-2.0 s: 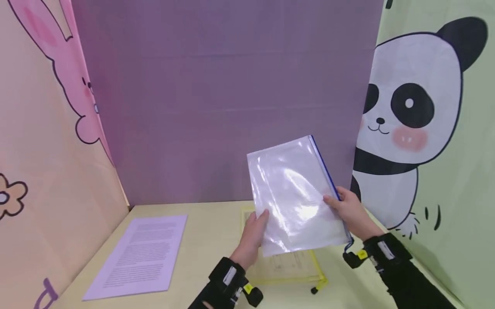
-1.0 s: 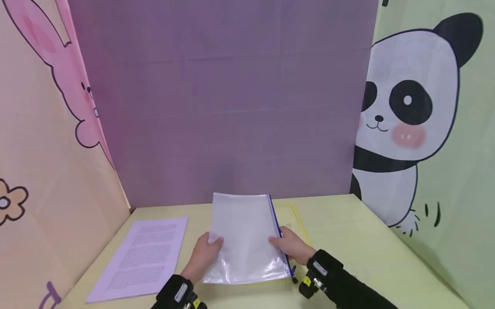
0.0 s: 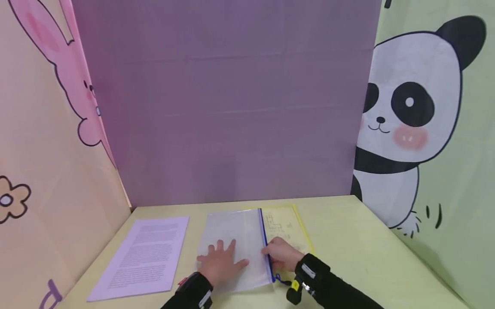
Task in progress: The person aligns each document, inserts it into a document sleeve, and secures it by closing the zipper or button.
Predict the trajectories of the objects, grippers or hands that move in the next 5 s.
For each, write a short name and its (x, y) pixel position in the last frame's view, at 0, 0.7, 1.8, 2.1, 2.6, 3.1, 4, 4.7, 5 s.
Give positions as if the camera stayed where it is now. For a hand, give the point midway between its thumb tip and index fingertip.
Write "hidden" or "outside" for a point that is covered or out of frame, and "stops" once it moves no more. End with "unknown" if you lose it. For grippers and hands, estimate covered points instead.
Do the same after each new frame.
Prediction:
left hand: (240, 252) (247, 257) (255, 274) (252, 277) stops
right hand: (263, 251) (257, 276) (256, 306) outside (260, 297) (259, 291) (263, 281) (265, 275) (267, 272)

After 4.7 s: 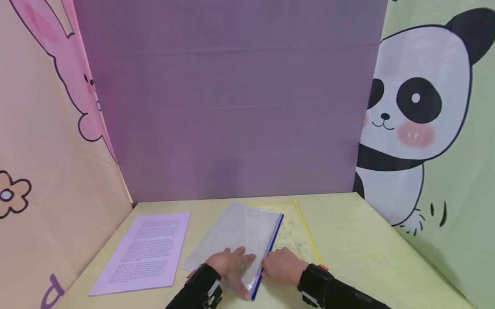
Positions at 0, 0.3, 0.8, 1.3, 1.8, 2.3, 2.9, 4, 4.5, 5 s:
right hand: (267, 272) (269, 269) (270, 266) (271, 264) (268, 272) (272, 269) (276, 264) (282, 256) (284, 254) (286, 252)

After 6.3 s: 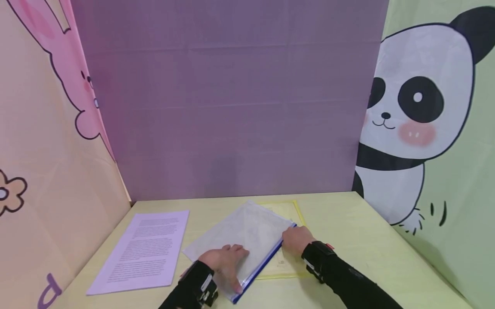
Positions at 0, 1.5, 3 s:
right hand: (291, 243) (300, 233) (270, 245)

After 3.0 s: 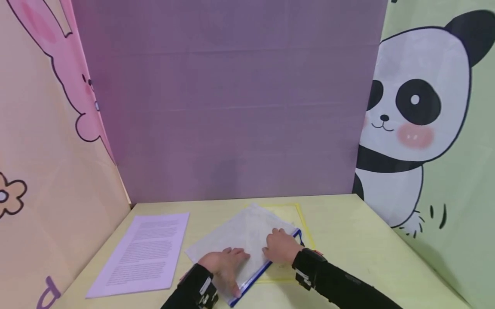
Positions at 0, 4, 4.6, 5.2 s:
clear document sleeve with blue zipper: (244, 246) (235, 250) (233, 252) (233, 257)
pale purple printed document: (145, 251) (159, 237) (184, 207) (217, 201)
left hand: (246, 274) (134, 231) (158, 206) (196, 209)
right hand: (270, 248) (258, 264) (256, 258) (249, 225)

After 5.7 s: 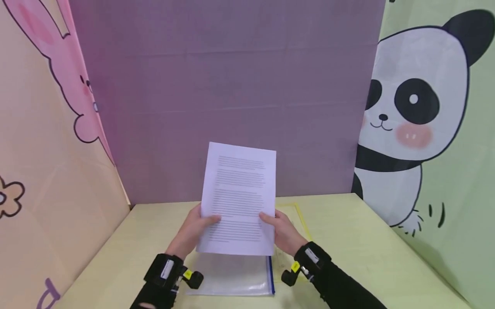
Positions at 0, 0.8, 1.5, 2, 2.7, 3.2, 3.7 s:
clear document sleeve with blue zipper: (233, 261) (233, 261) (234, 248) stops
pale purple printed document: (239, 200) (265, 204) (295, 192) (302, 193) (307, 196) (304, 201) (302, 210)
left hand: (220, 209) (244, 230) (265, 263) stops
right hand: (258, 210) (282, 215) (313, 205) (321, 206) (324, 208) (320, 213) (318, 220)

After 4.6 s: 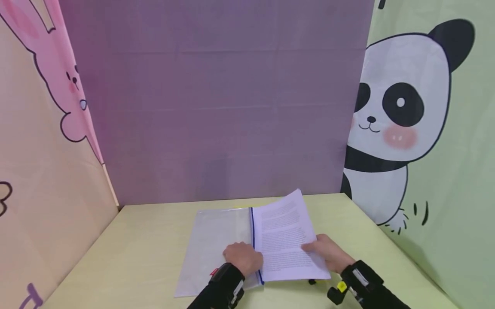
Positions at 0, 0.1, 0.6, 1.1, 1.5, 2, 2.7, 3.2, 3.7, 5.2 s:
pale purple printed document: (287, 241) (287, 241) (288, 240) (287, 238) (288, 237) (280, 240) (272, 243) (270, 243) (267, 244) (254, 245)
right hand: (301, 246) (301, 246) (302, 245) (303, 242) (302, 241) (293, 240) (286, 246) (297, 249) (295, 250) (285, 251)

